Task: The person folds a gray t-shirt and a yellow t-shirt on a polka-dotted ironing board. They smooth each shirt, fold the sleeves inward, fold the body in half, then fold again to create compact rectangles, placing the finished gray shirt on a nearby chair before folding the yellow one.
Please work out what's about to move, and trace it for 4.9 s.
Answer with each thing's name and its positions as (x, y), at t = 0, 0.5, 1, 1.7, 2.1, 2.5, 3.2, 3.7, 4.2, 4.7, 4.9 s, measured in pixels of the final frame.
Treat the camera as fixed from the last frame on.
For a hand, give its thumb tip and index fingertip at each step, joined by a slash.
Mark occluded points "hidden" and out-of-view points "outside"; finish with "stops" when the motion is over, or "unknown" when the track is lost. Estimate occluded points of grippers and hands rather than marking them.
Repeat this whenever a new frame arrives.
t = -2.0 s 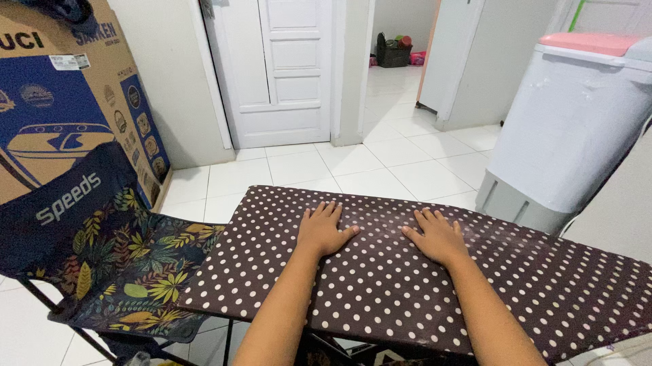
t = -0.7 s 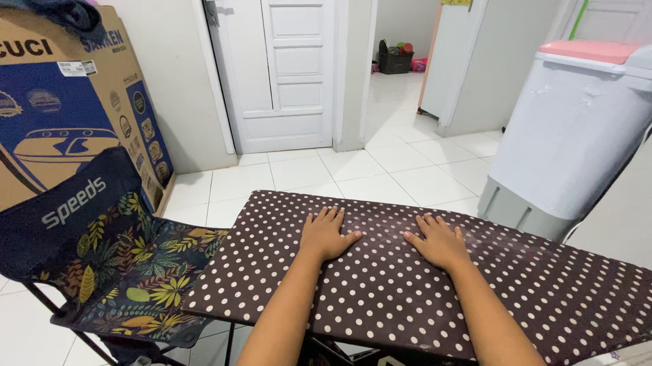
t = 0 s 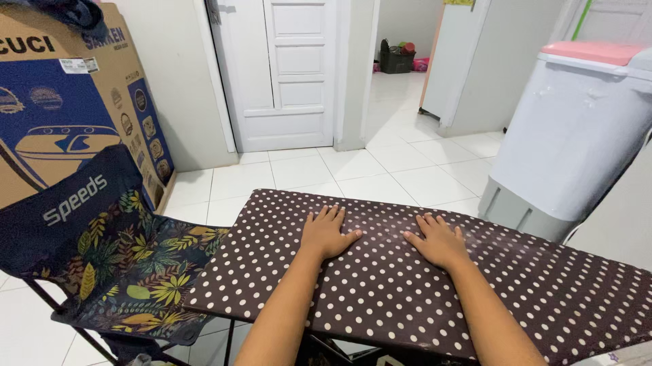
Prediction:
gray printed t-shirt: hidden hidden outside outside outside outside outside outside (119, 265) (281, 188) (326, 189)
left hand: (361, 233)/(342, 209) (358, 229)/(340, 208) (260, 218)/(240, 198) outside outside outside outside outside (7, 252)/(14, 231) (124, 200)/(110, 195) (203, 172)/(228, 182)
right hand: (405, 235)/(420, 216) (398, 230)/(411, 210) (274, 220)/(283, 193) outside/(65, 358) outside outside outside (45, 327)/(53, 270) (170, 166)/(158, 152) (362, 119)/(369, 127) (404, 137)/(395, 148)

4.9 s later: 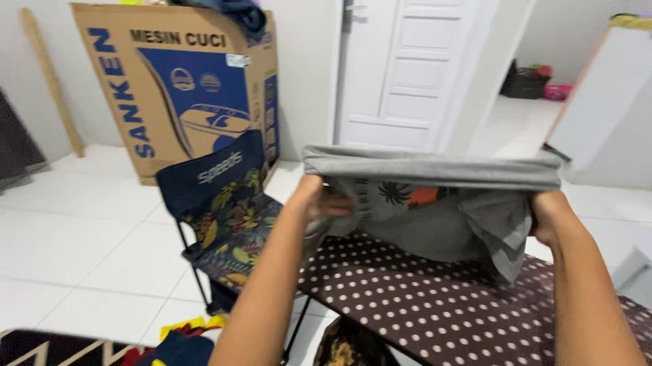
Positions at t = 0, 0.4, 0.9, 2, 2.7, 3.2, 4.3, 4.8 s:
gray printed t-shirt: (428, 203) (579, 206) (557, 249) (489, 326) (507, 319) (519, 327) (575, 188) (544, 237)
left hand: (323, 161)/(338, 174) (478, 174)/(448, 122) (458, 93)/(452, 70) (378, 251)/(353, 224) (348, 259)/(342, 252) (358, 348)/(359, 336) (366, 101)/(380, 98) (354, 129)/(363, 135)
right hand: (532, 169)/(515, 179) outside outside outside outside outside outside outside

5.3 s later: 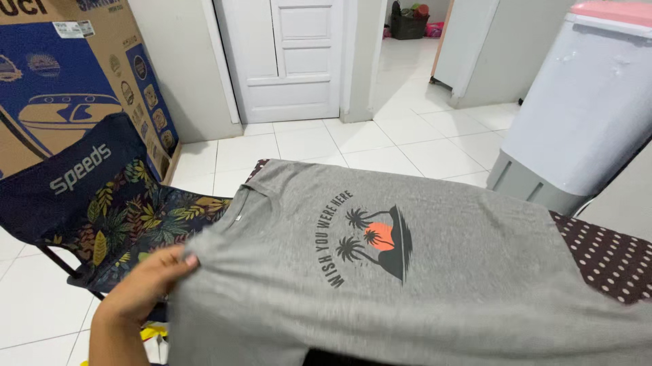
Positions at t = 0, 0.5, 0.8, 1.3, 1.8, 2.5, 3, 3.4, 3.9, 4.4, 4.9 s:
gray printed t-shirt: (413, 264) (414, 263) (416, 274) (412, 266) (401, 262) (400, 245) (394, 238) (395, 244) stops
left hand: (195, 258)/(204, 261) (252, 234)/(240, 222) (388, 253)/(379, 236) (437, 263)/(419, 225) (410, 252)/(396, 218) (261, 160)/(255, 164) (267, 157)/(259, 155) (295, 179)/(290, 170) (264, 166)/(260, 165) (261, 164)/(255, 161) (253, 156)/(245, 151)
right hand: (610, 277)/(621, 285) (598, 304)/(612, 313) (620, 313)/(635, 320) (560, 228)/(578, 243) (557, 221)/(583, 215) (387, 199)/(389, 181) (386, 197)/(388, 180) (389, 198)/(390, 180) (402, 196)/(403, 193) stops

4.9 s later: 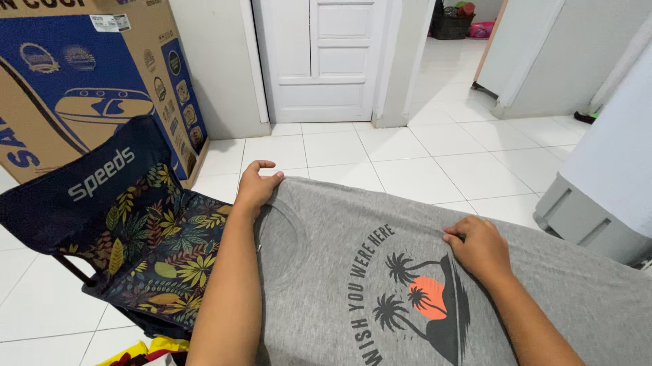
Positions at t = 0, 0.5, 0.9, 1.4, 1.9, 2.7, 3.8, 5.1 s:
gray printed t-shirt: (443, 295) (441, 291) (437, 289) (437, 288) (445, 256) (490, 195) (465, 183) (404, 270)
left hand: (283, 175)/(274, 168) (280, 172)/(281, 161) (283, 174)/(285, 160) (276, 163)/(274, 158) (313, 139)/(320, 146) (360, 146)/(365, 142) (346, 111)/(347, 112) (233, 289)/(233, 283)
right hand: (445, 236)/(448, 233) (468, 217)/(468, 215) (485, 243)/(482, 231) (533, 256)/(529, 243) (553, 186)/(547, 185) outside (589, 186)/(588, 185) (517, 350)/(515, 340)

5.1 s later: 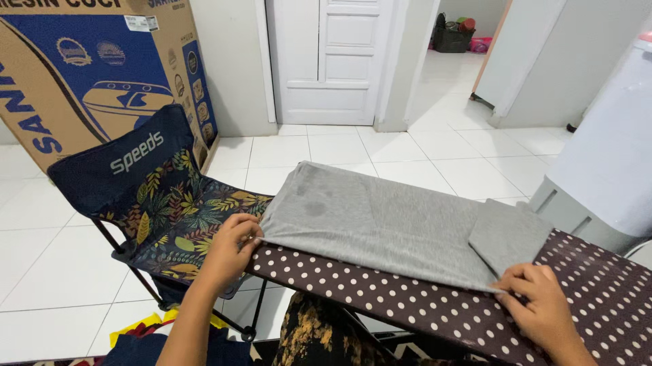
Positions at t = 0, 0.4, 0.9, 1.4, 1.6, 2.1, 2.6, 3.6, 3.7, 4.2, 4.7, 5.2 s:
gray printed t-shirt: (402, 226) (404, 231) (405, 229) (425, 246) (429, 250) (421, 246) (428, 248) (422, 253) (423, 254) (428, 251) stops
left hand: (258, 240)/(258, 235) (236, 254)/(247, 241) (413, 256)/(414, 241) (410, 259)/(411, 241) (411, 260)/(413, 242) (411, 259)/(412, 241) (411, 260)/(412, 240) (411, 259)/(412, 243) (412, 259)/(412, 243) (403, 282)/(404, 264) (309, 269)/(317, 263) (304, 263)/(312, 260)
right hand: (497, 294)/(496, 287) (492, 326)/(488, 320) (535, 231)/(543, 224) (625, 302)/(635, 312) (637, 336)/outside (577, 237)/(598, 254) (600, 256)/(604, 258) (626, 316)/outside (638, 330)/outside outside outside outside

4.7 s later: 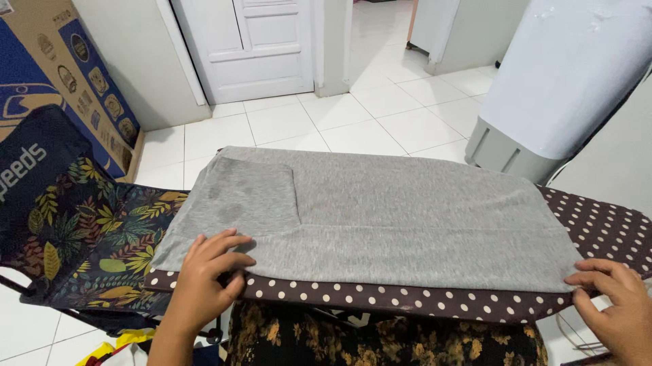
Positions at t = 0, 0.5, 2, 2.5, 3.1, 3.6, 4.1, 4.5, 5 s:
gray printed t-shirt: (372, 219) (371, 218) (375, 212) (365, 211) (360, 211) (352, 211) (342, 209) (348, 207) (366, 223)
left hand: (241, 272)/(248, 263) (235, 266)/(243, 261) (214, 243)/(204, 217) (175, 248)/(172, 248) (178, 247)/(168, 259) (181, 245)/(166, 261) (184, 244)/(160, 266) (181, 246)/(162, 267) (189, 199)/(187, 200)
right hand: (580, 294)/(575, 282) (576, 298)/(571, 288) (392, 244)/(388, 213) (335, 200)/(334, 183) (286, 169)/(299, 170) (252, 171)/(261, 155) (257, 157)/(260, 154) (318, 242)/(307, 238) (362, 171)/(362, 166)

